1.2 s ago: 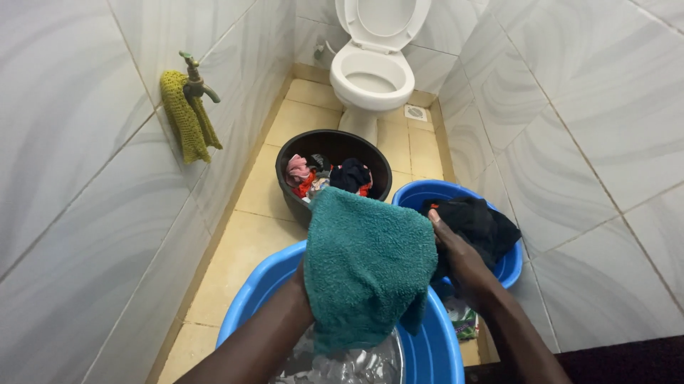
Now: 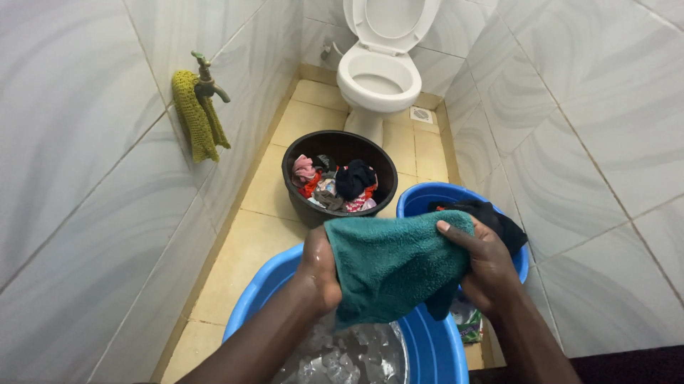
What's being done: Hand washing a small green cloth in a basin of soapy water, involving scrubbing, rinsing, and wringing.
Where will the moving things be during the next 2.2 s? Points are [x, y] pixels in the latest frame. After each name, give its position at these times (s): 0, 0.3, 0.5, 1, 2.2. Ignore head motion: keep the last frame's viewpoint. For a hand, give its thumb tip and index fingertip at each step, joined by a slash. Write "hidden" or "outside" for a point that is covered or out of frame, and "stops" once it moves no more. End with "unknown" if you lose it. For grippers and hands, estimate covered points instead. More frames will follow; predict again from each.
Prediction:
small green cloth: [395, 267] [408, 260] [408, 263] [398, 253] [398, 249]
left hand: [348, 211]/[377, 221] [387, 231]/[398, 240] [399, 244]/[409, 244] [390, 231]/[399, 256] [383, 225]/[391, 252]
right hand: [435, 221]/[439, 220] [433, 218]/[434, 215] [426, 222]/[425, 222] [406, 222]/[413, 231] [378, 232]/[392, 251]

